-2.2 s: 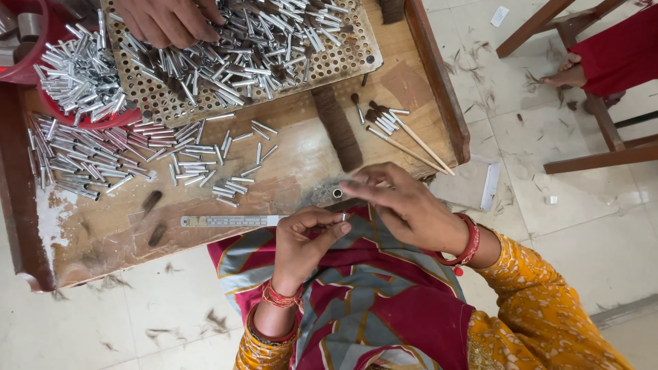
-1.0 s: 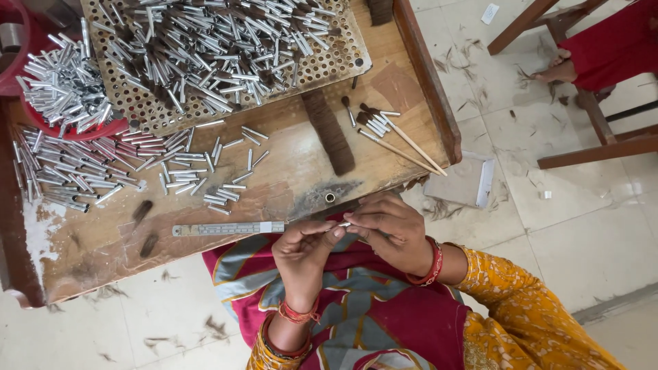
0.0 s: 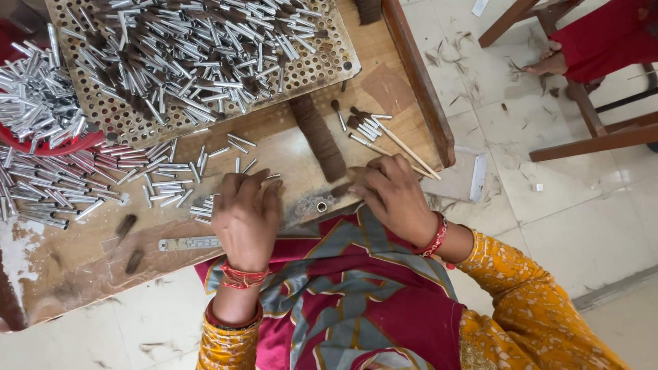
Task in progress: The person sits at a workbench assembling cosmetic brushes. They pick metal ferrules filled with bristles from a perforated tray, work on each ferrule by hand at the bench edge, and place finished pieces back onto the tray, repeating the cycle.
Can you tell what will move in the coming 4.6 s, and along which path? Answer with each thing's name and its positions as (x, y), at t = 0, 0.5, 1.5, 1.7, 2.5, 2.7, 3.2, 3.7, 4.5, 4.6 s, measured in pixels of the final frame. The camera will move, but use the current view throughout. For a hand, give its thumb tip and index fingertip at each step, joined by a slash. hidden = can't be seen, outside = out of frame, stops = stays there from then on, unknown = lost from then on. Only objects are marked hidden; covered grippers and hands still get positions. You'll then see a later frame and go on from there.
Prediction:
silver metal ferrule: (272, 177) (272, 157) stops
tuft of brown bristles: (342, 189) (342, 189) (343, 201) (353, 197) (358, 184) (331, 147) outside outside outside outside
left hand: (272, 184)/(266, 176) (339, 182)/(333, 173) (333, 202)/(337, 196) (328, 197)/(334, 192) (332, 190)/(336, 178) (307, 156)/(310, 145) outside outside outside outside
right hand: (357, 191)/(353, 178) (363, 204)/(347, 188) (364, 202)/(347, 195) (358, 208)/(358, 177) (370, 199)/(370, 176) (377, 217)/(375, 197) (346, 218)/(349, 224) (347, 214)/(347, 223) (345, 207)/(343, 216) (344, 208)/(343, 216)

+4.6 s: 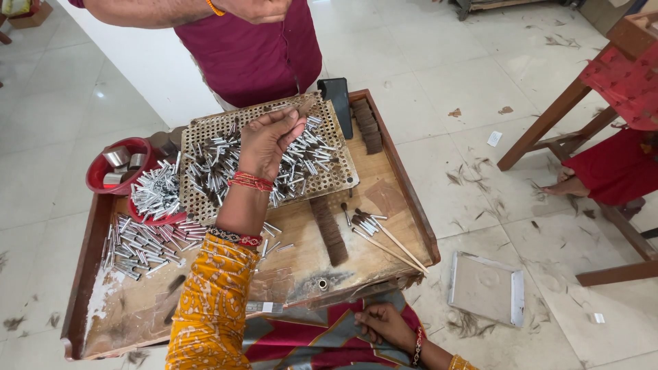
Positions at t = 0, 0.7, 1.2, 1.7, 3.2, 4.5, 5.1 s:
tuft of brown bristles: (305, 105) (304, 113) (304, 113) (304, 113) (302, 117) stops

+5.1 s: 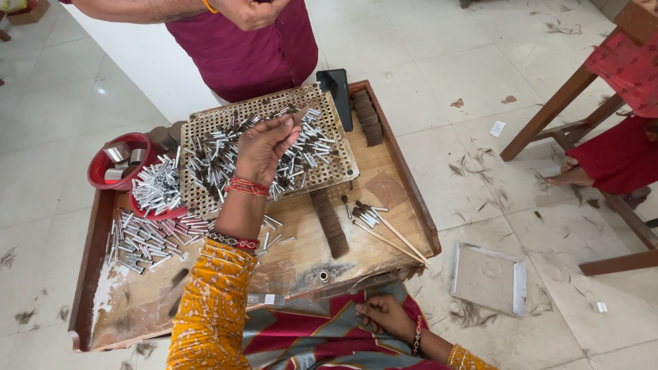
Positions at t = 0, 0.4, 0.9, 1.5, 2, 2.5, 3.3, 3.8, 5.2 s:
tuft of brown bristles: (299, 114) (300, 116) (298, 120) (293, 114) (318, 142) (358, 233) (351, 269) stops
left hand: (287, 123)/(290, 116) (288, 124)/(291, 118) (287, 127)/(290, 121) (281, 124)/(283, 118) (308, 148)/(311, 142) (348, 230)/(351, 225) (270, 351)/(284, 335) outside outside/(285, 356)
right hand: (360, 307)/(362, 319) (360, 307)/(363, 318) (361, 308)/(361, 318) (362, 308)/(362, 318) (360, 308)/(362, 319) (356, 311)/(356, 321) (355, 312)/(357, 321) (357, 313)/(358, 321) (357, 331)/(361, 338)

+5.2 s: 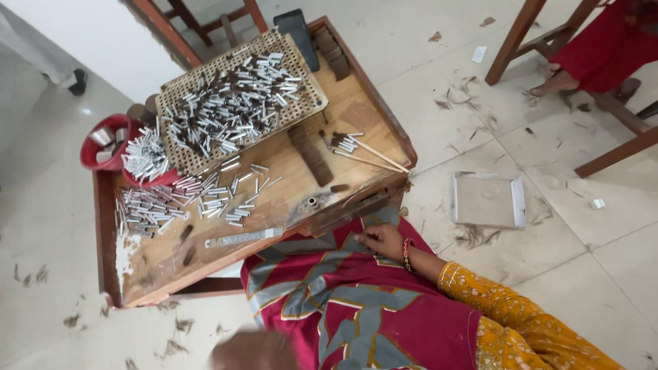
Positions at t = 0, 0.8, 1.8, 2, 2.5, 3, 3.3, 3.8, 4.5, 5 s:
tuft of brown bristles: (339, 188) (339, 188) (346, 180) (346, 179) (346, 183) (336, 174) (336, 174) (341, 185) stops
small brass shaping cup: (311, 201) (311, 201) (275, 175) stops
left hand: (355, 266)/(280, 205) (325, 204)/(298, 182) (299, 191)/(283, 180) (358, 227)/(351, 224) (366, 230)/(362, 223) (336, 207)/(337, 197) (322, 202)/(317, 176) (326, 171)/(323, 166) (341, 184)/(336, 175) (344, 188)/(339, 180)
right hand: (356, 235)/(361, 241) (367, 239)/(372, 241) (348, 184)/(343, 172) (350, 181)/(347, 168) (354, 191)/(349, 182) (354, 182)/(346, 159) (364, 183)/(354, 155) (358, 194)/(348, 185) (362, 196)/(350, 190) (361, 197)/(351, 191)

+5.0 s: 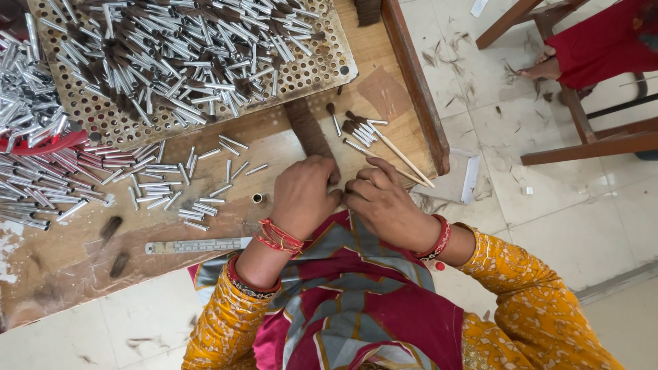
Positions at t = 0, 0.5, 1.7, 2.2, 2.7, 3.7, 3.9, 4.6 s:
tuft of brown bristles: (342, 199) (342, 200) hidden (335, 236) (330, 236) (314, 224) (311, 225) (316, 229)
small brass shaping cup: (257, 198) (257, 198) (257, 198) (257, 198) (257, 198) (316, 225) (312, 226) (311, 236)
left hand: (336, 194)/(332, 182) (334, 183)/(328, 176) (330, 230)/(327, 228) (327, 236)/(326, 236) (327, 242)/(331, 240) (311, 229)/(307, 217) (313, 229)/(308, 217) (320, 234)/(303, 210)
right hand: (358, 210)/(347, 202) (356, 208)/(350, 199) (356, 239)/(349, 226) (349, 251)/(340, 223) (342, 244)/(336, 238) (334, 218)/(329, 213) (332, 223)/(327, 214) (334, 246)/(318, 220)

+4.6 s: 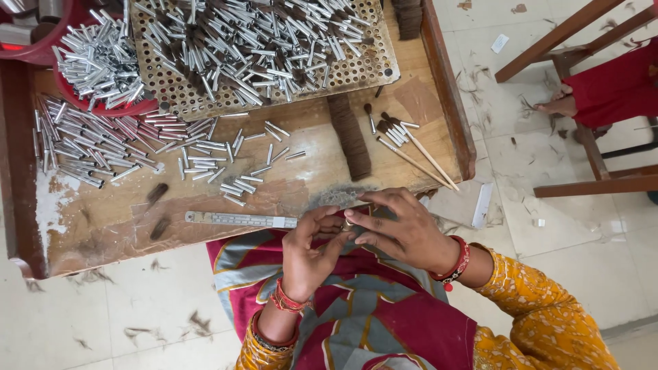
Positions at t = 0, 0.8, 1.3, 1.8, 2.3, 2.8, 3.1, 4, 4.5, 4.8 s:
tuft of brown bristles: (347, 224) (356, 209) (362, 204) (367, 207) (359, 204) (370, 209) (365, 213) stops
small brass shaping cup: (347, 224) (356, 211) (360, 207) (364, 210) (357, 206) (369, 210) (366, 214) stops
silver metal ferrule: hidden hidden (287, 150) (285, 207) (303, 228) (313, 231) stops
left hand: (347, 232)/(334, 207) (320, 193)/(321, 178) (307, 170)/(308, 162) (323, 212)/(320, 198) (359, 233)/(337, 211) (368, 229)/(350, 210) (369, 229)/(353, 211) (360, 222)/(354, 212) stops
right hand: (361, 243)/(350, 215) (360, 216)/(358, 203) (364, 214)/(360, 201) (365, 215)/(362, 203) (365, 212)/(360, 204) (372, 215)/(366, 202) (370, 222)/(364, 207) (369, 226)/(361, 209) (364, 220)/(358, 208) (369, 211)/(366, 207)

